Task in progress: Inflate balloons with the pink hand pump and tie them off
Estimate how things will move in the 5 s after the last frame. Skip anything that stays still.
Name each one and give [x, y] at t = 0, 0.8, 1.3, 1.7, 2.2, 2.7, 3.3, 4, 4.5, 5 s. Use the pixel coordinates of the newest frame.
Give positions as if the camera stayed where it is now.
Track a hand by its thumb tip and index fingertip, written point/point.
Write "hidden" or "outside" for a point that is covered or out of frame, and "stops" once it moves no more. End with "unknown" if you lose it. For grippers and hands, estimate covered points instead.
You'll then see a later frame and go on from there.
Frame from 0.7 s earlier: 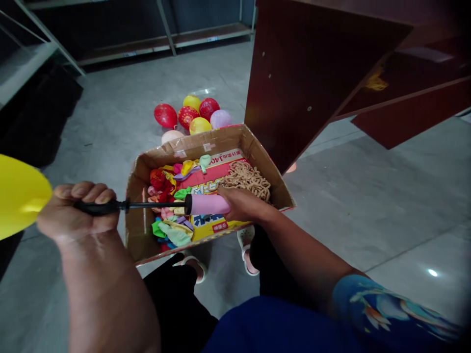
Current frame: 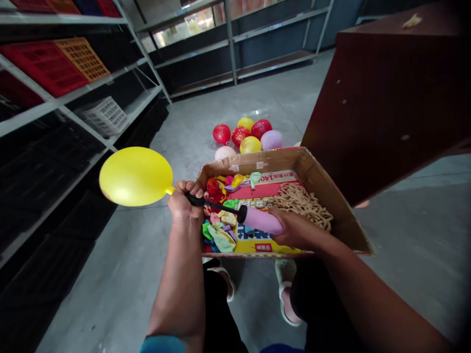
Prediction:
pink hand pump: [256, 219] [247, 219] [246, 219] [247, 219] [248, 217] [254, 223] [246, 220] [243, 220] [255, 222] [240, 222]
yellow balloon with cartoon print: [136, 176] [154, 173] [164, 175] [144, 173] [167, 176] [126, 181] [165, 174] [171, 178] [123, 193] [173, 168]
left hand: [191, 185]/[182, 192] [194, 185]/[185, 193] [205, 189]/[198, 195] [188, 186]/[180, 192] [206, 189]/[200, 195] [185, 186]/[177, 191] [204, 188]/[198, 194] [210, 191]/[204, 195] [186, 188]/[179, 193] [213, 192]/[207, 195]

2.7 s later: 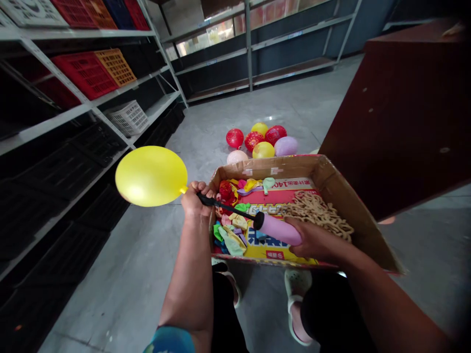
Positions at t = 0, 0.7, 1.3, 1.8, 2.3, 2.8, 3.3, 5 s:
pink hand pump: [272, 227] [263, 223] [262, 223] [278, 225] [266, 222] [277, 224] [269, 221] [310, 245]
yellow balloon with cartoon print: [152, 176] [186, 173] [190, 177] [148, 188] [193, 168] [159, 191] [184, 168] [194, 160]
left hand: [203, 185]/[195, 190] [221, 188]/[215, 194] [226, 192]/[220, 195] [203, 187]/[196, 192] [229, 193]/[223, 196] [208, 189]/[202, 192] [221, 190]/[215, 193] [234, 201]/[232, 199]

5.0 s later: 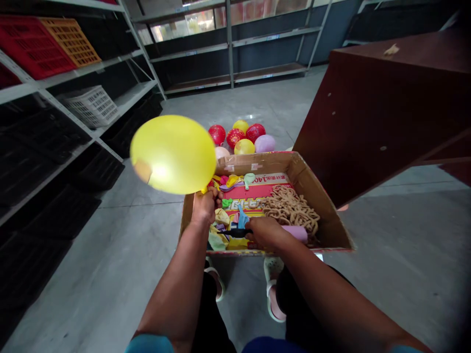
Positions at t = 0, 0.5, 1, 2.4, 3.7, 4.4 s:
pink hand pump: [286, 233] [277, 239] stops
yellow balloon with cartoon print: [174, 155] [232, 156] [277, 153] [225, 168] [236, 170] [253, 191]
tan rubber band: hidden hidden hidden [281, 195] [242, 194] [225, 189]
left hand: [217, 196]/[214, 195] [244, 211]/[243, 215] [252, 214]/[250, 218] [223, 181]/[226, 183] [238, 191]/[242, 198] [236, 194]/[233, 196]
right hand: [249, 237]/[249, 234] [237, 217]/[233, 205] [246, 199]/[244, 205] [276, 198]/[283, 202] [246, 194]/[244, 196] [222, 164]/[212, 172]

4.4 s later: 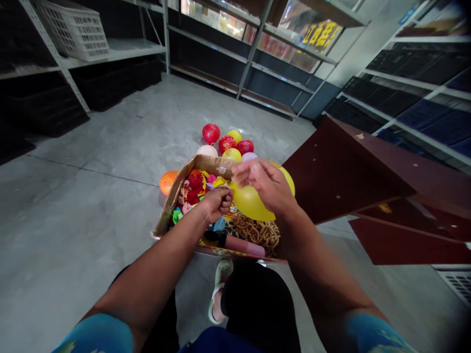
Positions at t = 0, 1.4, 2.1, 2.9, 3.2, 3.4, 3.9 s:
yellow balloon with cartoon print: [258, 196] [244, 157] [214, 171] [227, 173] [225, 167] [220, 166] [221, 166]
tan rubber band: [233, 186] [222, 193] [226, 188] stops
left hand: [233, 194]/[230, 195] [217, 185]/[217, 192] [224, 189]/[221, 196] [222, 185]/[223, 195] [224, 187]/[224, 195] stops
right hand: [253, 165]/[236, 168] [223, 194]/[223, 200] [224, 188]/[226, 188] [231, 188]/[229, 187] [227, 187]/[231, 185] [226, 188]/[227, 186] [230, 187]/[232, 189]

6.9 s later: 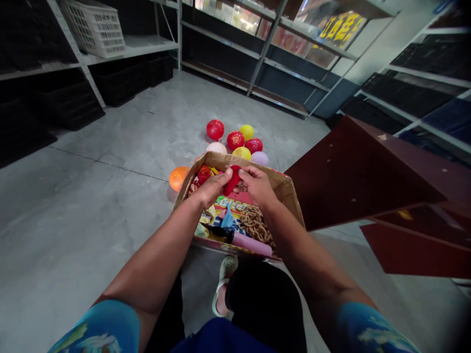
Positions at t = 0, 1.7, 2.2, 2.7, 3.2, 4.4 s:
pink hand pump: [247, 242] [247, 242] [241, 240] [262, 228] [250, 221] [243, 215]
deflated red balloon: [233, 179] hidden [231, 190] stops
cream balloon: hidden [234, 181] [208, 169] [198, 169] [202, 170] [188, 170]
left hand: [233, 170]/[240, 179] [232, 199]/[240, 189] [216, 167]/[216, 164] [210, 163]/[210, 161] [216, 162]/[216, 164] [200, 155]/[206, 170]
right hand: [237, 169]/[240, 173] [248, 177]/[238, 183] [244, 248]/[238, 240] [260, 232]/[254, 220] [246, 227]/[242, 216] [247, 236]/[247, 221]

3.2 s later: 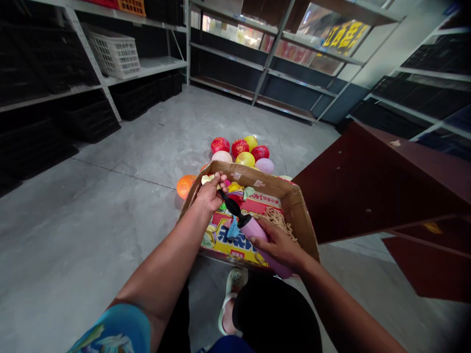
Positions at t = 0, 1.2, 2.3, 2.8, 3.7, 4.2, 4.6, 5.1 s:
pink hand pump: [255, 232] [249, 226] [256, 231] [240, 219] [236, 215] [254, 226] [246, 223] [262, 231]
cream balloon: [208, 180] [194, 180] [187, 162] [193, 159] [184, 156] [175, 151] [201, 160] [179, 152]
left hand: [221, 172]/[221, 174] [206, 165]/[211, 180] [207, 166]/[210, 174] [219, 180]/[217, 179] [215, 178]/[208, 179] [205, 172]/[199, 173] [225, 184]/[219, 184] [208, 176]/[203, 175]
right hand: [251, 239]/[248, 227] [253, 248]/[253, 232] [265, 251]/[266, 241] [249, 238]/[251, 227] [246, 233]/[248, 224] [266, 246]/[261, 235] [254, 241]/[252, 230] [273, 254]/[268, 241]

